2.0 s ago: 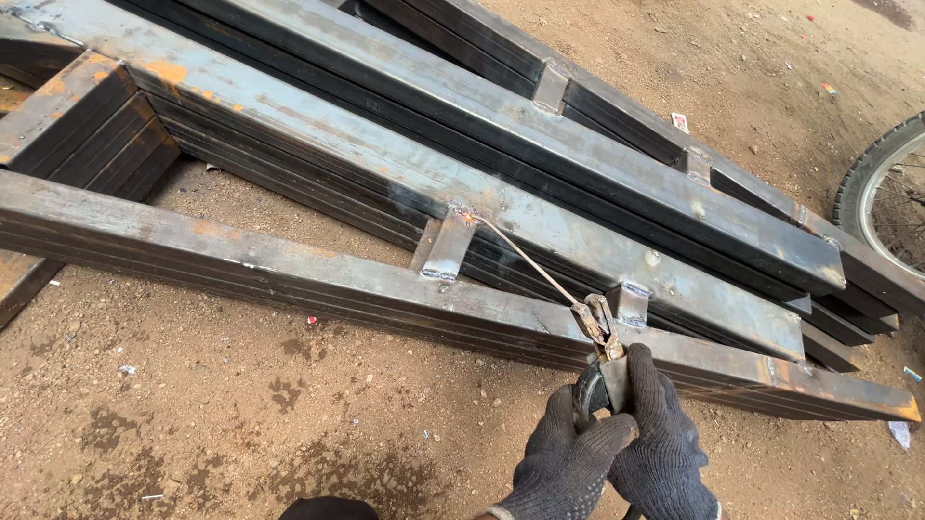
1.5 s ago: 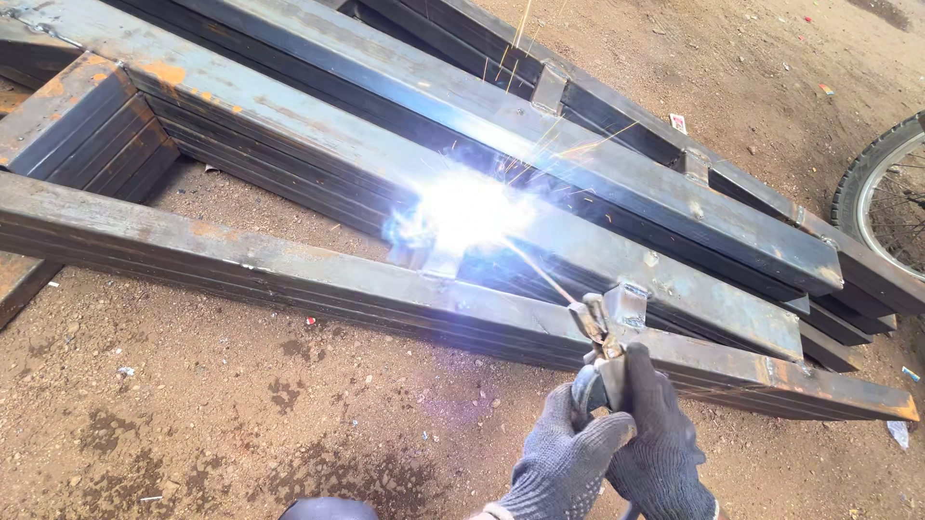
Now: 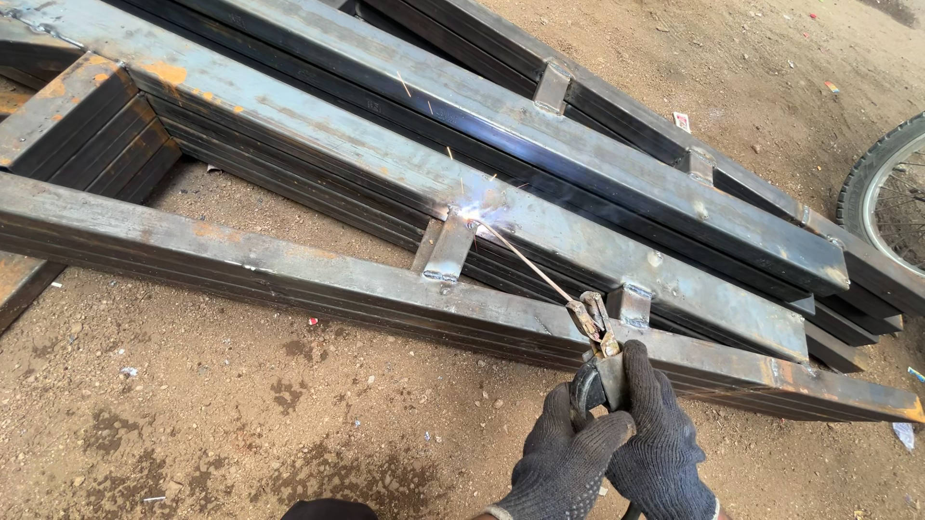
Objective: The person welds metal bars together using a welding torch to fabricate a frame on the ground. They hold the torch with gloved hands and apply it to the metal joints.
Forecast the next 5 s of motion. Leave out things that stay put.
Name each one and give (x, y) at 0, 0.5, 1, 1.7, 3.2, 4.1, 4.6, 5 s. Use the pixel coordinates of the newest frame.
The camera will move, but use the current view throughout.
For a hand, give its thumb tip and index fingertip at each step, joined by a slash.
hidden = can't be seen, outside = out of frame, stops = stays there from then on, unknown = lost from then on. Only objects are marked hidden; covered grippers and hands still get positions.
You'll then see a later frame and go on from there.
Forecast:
welding electrode holder with rod: (606, 352) (601, 350) (601, 350) (627, 345) (609, 349) (605, 347) (612, 348) (605, 348)
left hand: (630, 421)/(587, 402) (625, 416)/(585, 399) (625, 417)/(584, 402) (645, 436)/(608, 401) (627, 417)/(591, 405) stops
right hand: (578, 421)/(635, 344) (572, 418)/(634, 339) (573, 419)/(630, 341) (594, 397)/(647, 330) (570, 404)/(626, 333) (567, 403)/(624, 331) (570, 402)/(632, 332) (568, 410)/(625, 332)

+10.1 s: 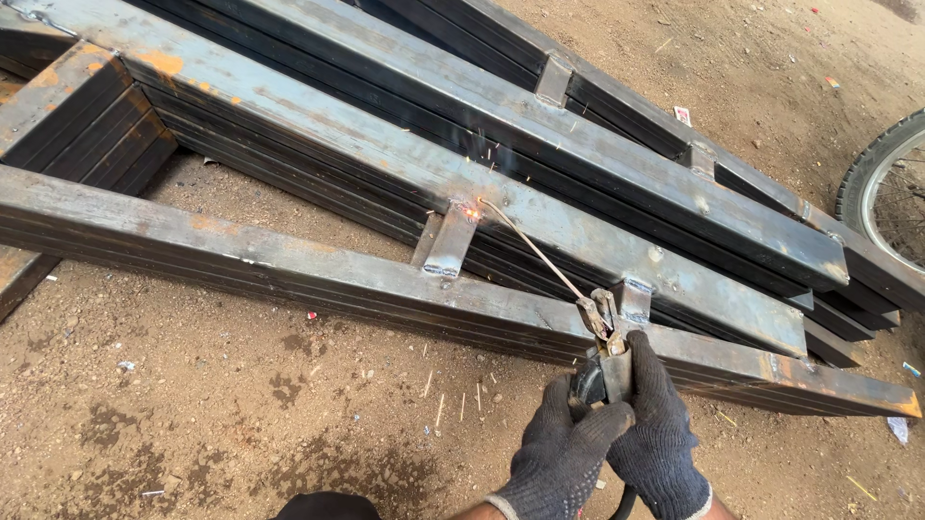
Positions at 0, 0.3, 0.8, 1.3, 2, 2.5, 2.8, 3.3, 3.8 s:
left hand: (628, 412)/(592, 401) (623, 408)/(584, 402) (622, 407)/(588, 392) (620, 408)/(582, 401) stops

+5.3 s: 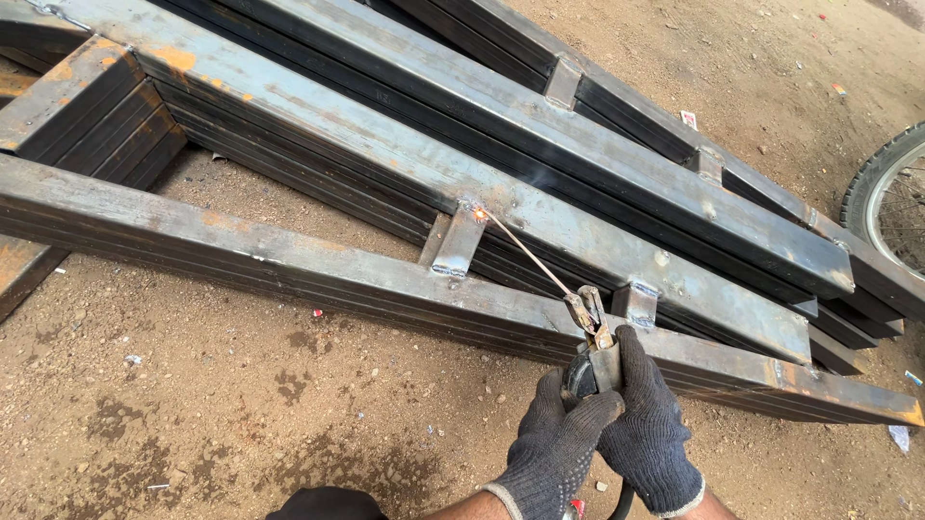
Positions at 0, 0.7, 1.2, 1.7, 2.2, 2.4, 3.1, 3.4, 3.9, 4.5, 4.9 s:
left hand: (618, 401)/(568, 386) (617, 399)/(576, 388) (612, 397)/(570, 385) (617, 399)/(582, 387) (619, 402)/(578, 389) (618, 401)/(572, 388) (620, 403)/(586, 395) (623, 402)/(586, 394) (622, 397)/(594, 382) (619, 399)/(582, 384) (619, 398)/(580, 387)

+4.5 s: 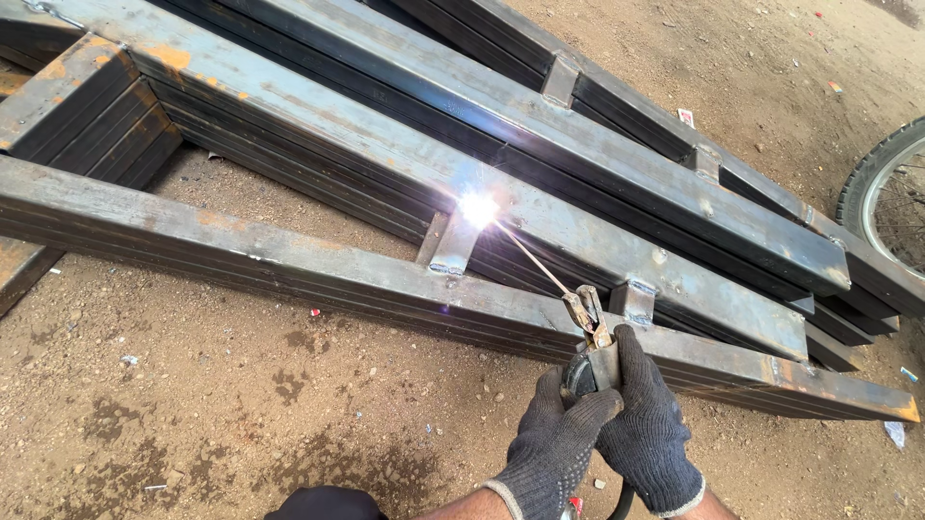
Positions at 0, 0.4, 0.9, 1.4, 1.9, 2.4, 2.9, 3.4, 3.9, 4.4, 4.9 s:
welding electrode holder with rod: (597, 342) (599, 342) (597, 344) (584, 323) stops
left hand: (617, 399)/(580, 384) (617, 398)/(579, 387) (618, 401)/(580, 386) (603, 379)/(557, 359) (603, 381)/(570, 363) (600, 378)/(559, 362) (607, 383)/(567, 365) (604, 380)/(552, 359) (604, 381)/(563, 364) (602, 377)/(550, 358) (603, 377)/(557, 359)
right hand: (566, 401)/(626, 334) (568, 401)/(627, 332) (568, 400)/(627, 332) (550, 382)/(609, 313) (556, 384)/(609, 313) (553, 380)/(608, 311) (557, 388)/(610, 315) (556, 380)/(610, 312) stops

